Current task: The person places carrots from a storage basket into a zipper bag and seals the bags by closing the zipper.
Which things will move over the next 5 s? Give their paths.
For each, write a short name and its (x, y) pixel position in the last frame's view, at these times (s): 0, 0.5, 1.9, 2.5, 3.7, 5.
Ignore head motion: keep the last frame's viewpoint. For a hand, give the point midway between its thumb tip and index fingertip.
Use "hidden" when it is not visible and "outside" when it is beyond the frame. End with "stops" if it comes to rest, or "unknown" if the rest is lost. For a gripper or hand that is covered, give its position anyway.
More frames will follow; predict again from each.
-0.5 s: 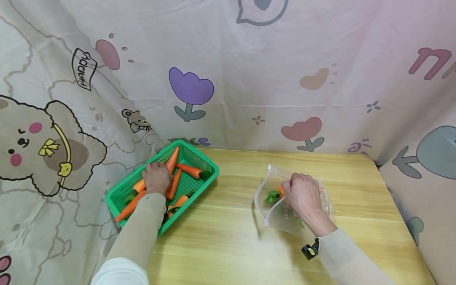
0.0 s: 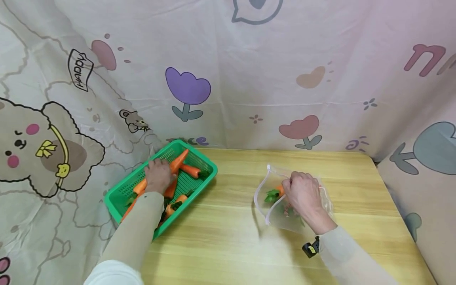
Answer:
clear zipper bag: (288, 202) (288, 201) (288, 200) (288, 199) (283, 196) (277, 201)
large thick orange carrot: (177, 162) (184, 168) (186, 168) (190, 167) (243, 180) (276, 197)
left hand: (165, 172) (173, 176) (167, 172) (172, 170) (224, 182) (255, 181)
right hand: (289, 188) (287, 187) (289, 187) (289, 187) (284, 179) (277, 176)

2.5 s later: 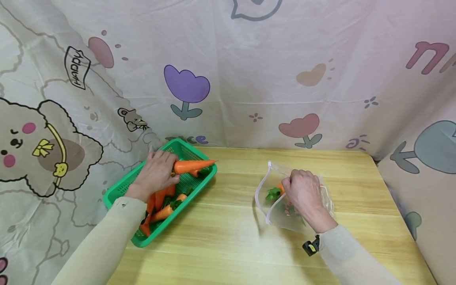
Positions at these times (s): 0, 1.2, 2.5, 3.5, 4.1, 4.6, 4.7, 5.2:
clear zipper bag: (288, 199) (282, 196) (277, 200) (282, 199) (289, 198) stops
large thick orange carrot: (190, 166) (243, 179) (276, 197) hidden hidden hidden hidden hidden
long orange carrot with broad leaves: hidden (163, 196) (163, 196) (163, 196) (163, 196) (166, 190) (167, 189) (181, 181)
left hand: (171, 169) (224, 181) (255, 181) (208, 175) (165, 178) (160, 188) (161, 190) (176, 179)
right hand: (289, 186) (284, 178) (277, 175) (283, 183) (288, 184) stops

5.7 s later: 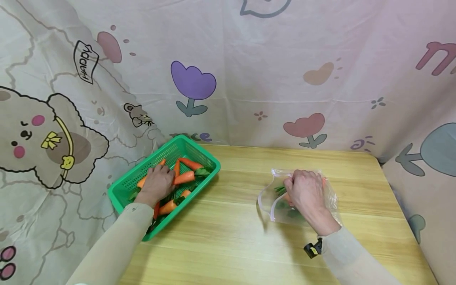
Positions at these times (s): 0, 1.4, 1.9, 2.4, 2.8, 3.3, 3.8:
clear zipper bag: (294, 199) (294, 199) (288, 198) (282, 201) (280, 202) stops
long orange carrot with broad leaves: (182, 179) (181, 160) (213, 171) (245, 183) (259, 186) (271, 189) (264, 189)
left hand: (167, 184) (165, 166) (196, 175) (226, 186) (248, 187) (259, 185) (252, 188)
right hand: (291, 186) (292, 182) (291, 180) (284, 177) (277, 177) stops

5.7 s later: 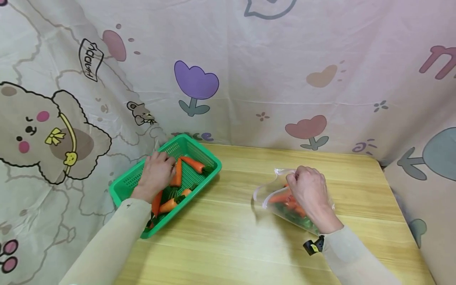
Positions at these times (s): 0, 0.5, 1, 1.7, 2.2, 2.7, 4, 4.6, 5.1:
slender light orange carrot: (154, 172) (157, 169) (155, 171) (157, 171) (162, 165) (170, 163) (171, 153) (177, 143) (191, 143)
left hand: (168, 166) (146, 174) (137, 180) (136, 181) (142, 173) (150, 167) (149, 157) (154, 146) (169, 146)

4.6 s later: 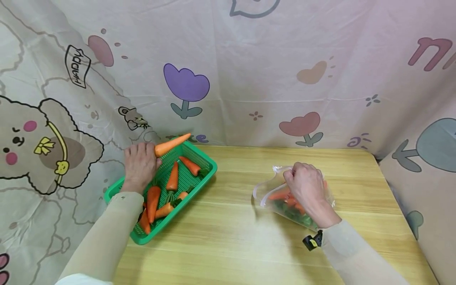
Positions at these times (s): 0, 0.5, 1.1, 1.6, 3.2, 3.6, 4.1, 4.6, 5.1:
clear zipper bag: (289, 198) (289, 199) (287, 199) (288, 200) (284, 200) (283, 199) (282, 197) (283, 186) (272, 194)
slender light orange carrot: (169, 146) (183, 146) (217, 159) (241, 177) (281, 206) hidden hidden hidden hidden
left hand: (147, 151) (162, 150) (196, 162) (219, 180) (260, 194) (249, 188) (252, 185) (253, 186) (263, 184)
right hand: (291, 178) (292, 177) (291, 175) (289, 175) (283, 174) (284, 174) (282, 177) (300, 176) (272, 185)

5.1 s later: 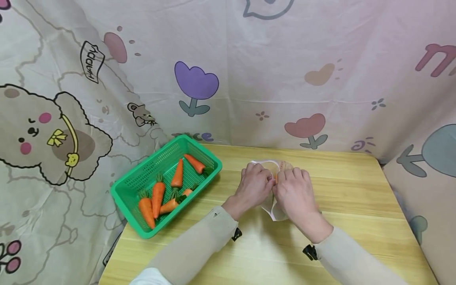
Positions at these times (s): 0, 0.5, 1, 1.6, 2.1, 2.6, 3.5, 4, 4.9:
left hand: (269, 183) (269, 182) (244, 180) (244, 187) (238, 189) (198, 171) (156, 176) (163, 169) (171, 172)
right hand: (278, 184) (278, 185) (288, 176) (284, 176) (284, 177) (286, 177) (287, 177) stops

